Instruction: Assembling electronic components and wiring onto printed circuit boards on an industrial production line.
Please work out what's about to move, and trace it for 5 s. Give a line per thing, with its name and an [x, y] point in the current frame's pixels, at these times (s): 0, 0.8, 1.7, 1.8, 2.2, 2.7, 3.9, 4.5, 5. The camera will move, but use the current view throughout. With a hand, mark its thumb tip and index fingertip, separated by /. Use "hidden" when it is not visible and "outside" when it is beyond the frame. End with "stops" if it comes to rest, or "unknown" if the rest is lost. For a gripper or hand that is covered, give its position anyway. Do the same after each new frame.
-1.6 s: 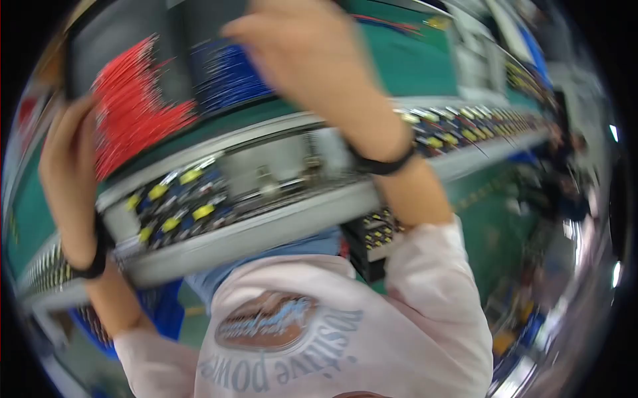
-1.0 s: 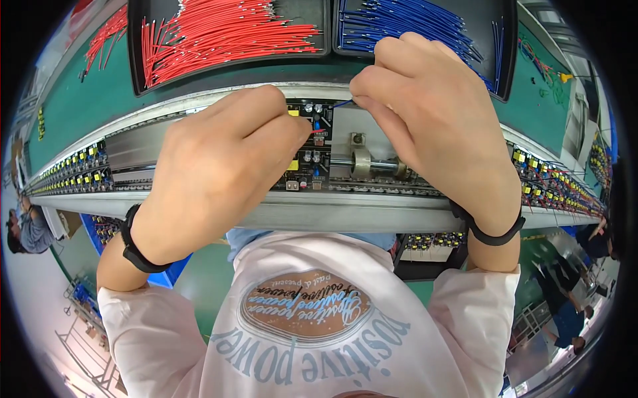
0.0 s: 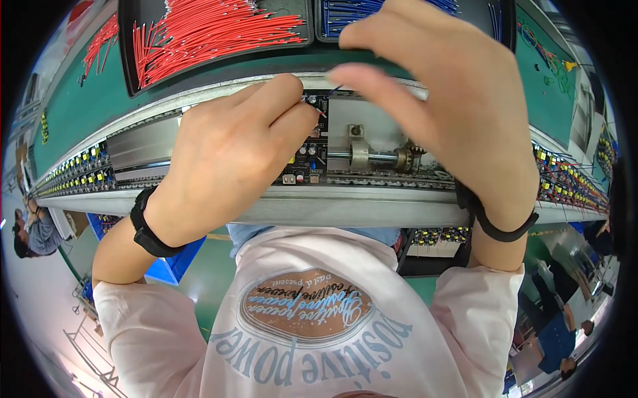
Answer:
red wire: [321, 112] hidden [305, 105] stops
blue wire: hidden hidden hidden hidden [402, 119] [348, 134] hidden [410, 137] [410, 137]
left hand: [296, 123]/[303, 116] [293, 128]/[316, 108] [224, 27]/[220, 15] [227, 24]/[220, 13] [254, 21]/[249, 5] [210, 28]/[214, 6] [301, 179]/[310, 166] [319, 174]/[320, 168] [320, 183]/[332, 168]
right hand: [370, 73]/[375, 53] [427, 8]/[442, 8] outside outside/[466, 3] [439, 120]/[446, 107] [370, 140]/[372, 132] [366, 162]/[370, 150] [405, 121]/[404, 98] [432, 9]/[436, 1]

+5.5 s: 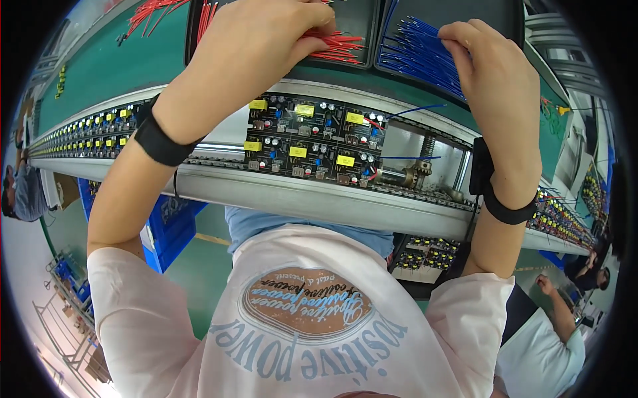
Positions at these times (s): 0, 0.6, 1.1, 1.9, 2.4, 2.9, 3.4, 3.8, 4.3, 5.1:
blue wire: hidden [361, 94] [361, 100] hidden hidden [369, 77] stops
red wire: hidden hidden [339, 119] hidden hidden hidden hidden hidden [469, 106] hidden
left hand: [345, 40]/[352, 26] [313, 26]/[309, 18] [311, 119]/[322, 111] [330, 130]/[323, 123] [333, 128]/[327, 122] [337, 124]/[334, 117] [330, 109]/[342, 106] [379, 117]/[426, 90] [448, 150]/[458, 122] [324, 123]/[330, 117]
right hand: [448, 39]/[446, 30] [394, 89]/[398, 89] [391, 101]/[391, 96] [381, 112]/[384, 105] [382, 112]/[388, 106] [426, 60]/[437, 60] [454, 48]/[457, 54] [421, 112]/[420, 87] [416, 120]/[409, 96] [486, 9]/[477, 22]

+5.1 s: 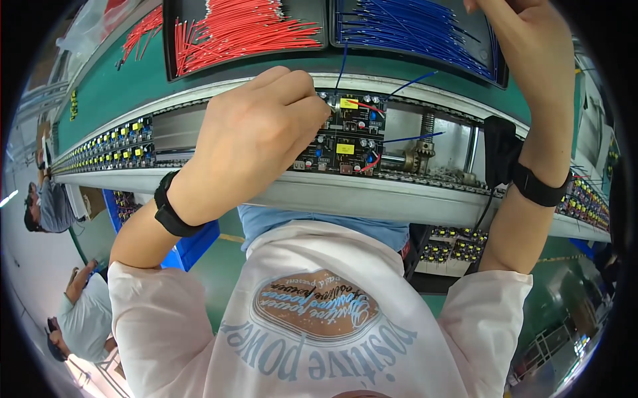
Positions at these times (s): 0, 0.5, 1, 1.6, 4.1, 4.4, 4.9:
left hand: [314, 118]/[317, 111] [318, 117]/[314, 115] [319, 116]/[315, 113] [329, 131]/[337, 117] [28, 143]/[118, 37] [38, 256]/[60, 134] [238, 244]/[238, 205]

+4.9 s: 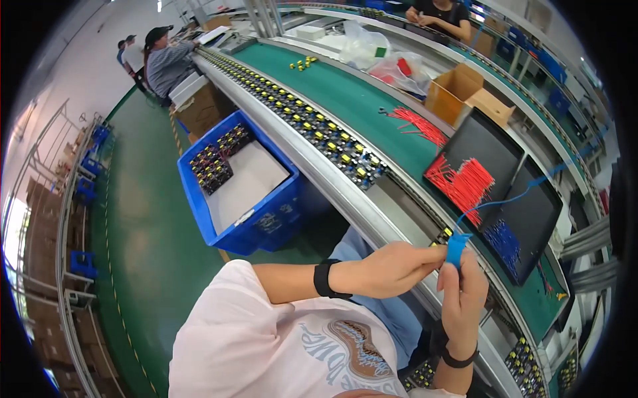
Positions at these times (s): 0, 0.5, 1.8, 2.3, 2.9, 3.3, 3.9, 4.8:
red wire: hidden hidden hidden hidden hidden [472, 254] [462, 275] hidden
left hand: [434, 267]/[453, 254] [447, 189]/[464, 162] [466, 192]/[469, 188] [471, 187]/[472, 183] [484, 186]/[484, 181] [445, 244]/[452, 245] [442, 279]/[452, 274] [448, 278]/[453, 275]
right hand: [442, 267]/[442, 267] [405, 269]/[404, 271] [507, 237]/[511, 236] [525, 242]/[529, 241] [483, 275]/[486, 269] [483, 267]/[487, 260] [485, 258]/[490, 251] [490, 245]/[496, 240]

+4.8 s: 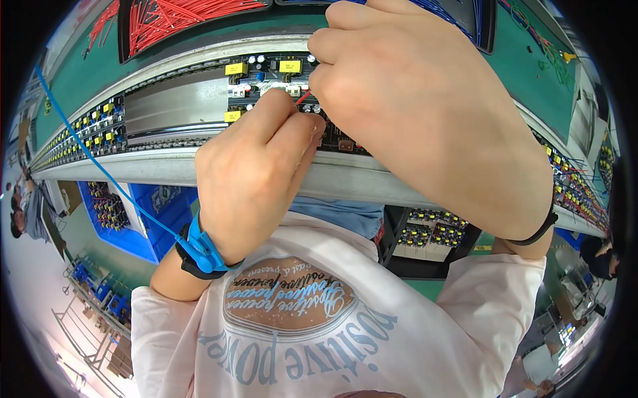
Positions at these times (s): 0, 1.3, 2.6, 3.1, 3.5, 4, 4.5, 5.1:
blue wire: hidden outside [326, 60] hidden hidden hidden [330, 38] [330, 38]
left hand: [308, 136]/[308, 128] [209, 4]/outside [263, 95]/[268, 82] [272, 105]/[285, 88] [270, 107]/[289, 83] [274, 104]/[292, 81] [284, 95]/[288, 83] [284, 100]/[302, 85]
right hand: [337, 11]/outside outside [360, 58]/[357, 43] [329, 69]/[328, 53] [306, 58]/[305, 42] [309, 50]/[311, 34] [365, 33]/[368, 16] outside

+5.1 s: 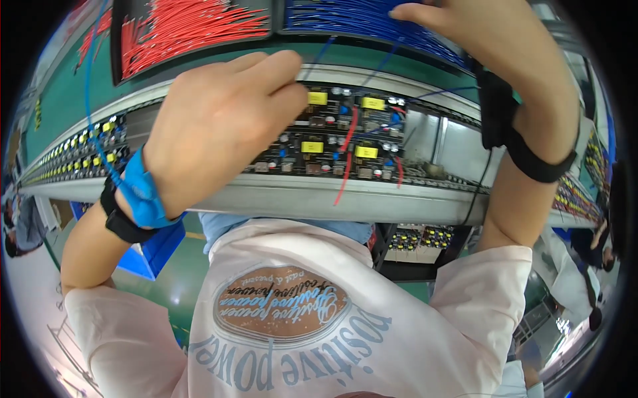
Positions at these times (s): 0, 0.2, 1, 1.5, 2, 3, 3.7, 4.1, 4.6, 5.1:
blue wire: [438, 140] [438, 140] hidden hidden hidden [434, 141] [424, 136] stops
left hand: [274, 112]/[292, 98] [274, 109]/[287, 94] [238, 157]/[249, 122] [204, 142]/[198, 120] [292, 232]/[306, 199] [316, 227]/[321, 206] [248, 168]/[244, 153] [257, 176]/[263, 153] [297, 213]/[320, 155] [305, 217]/[332, 147]
right hand: outside [436, 18]/[458, 14] [420, 142]/[417, 139] [430, 142]/[428, 137] [472, 208]/[469, 185] [457, 153]/[455, 140] [445, 148]/[443, 138] [445, 148]/[442, 140] [445, 149]/[444, 141] [444, 172]/[437, 141]

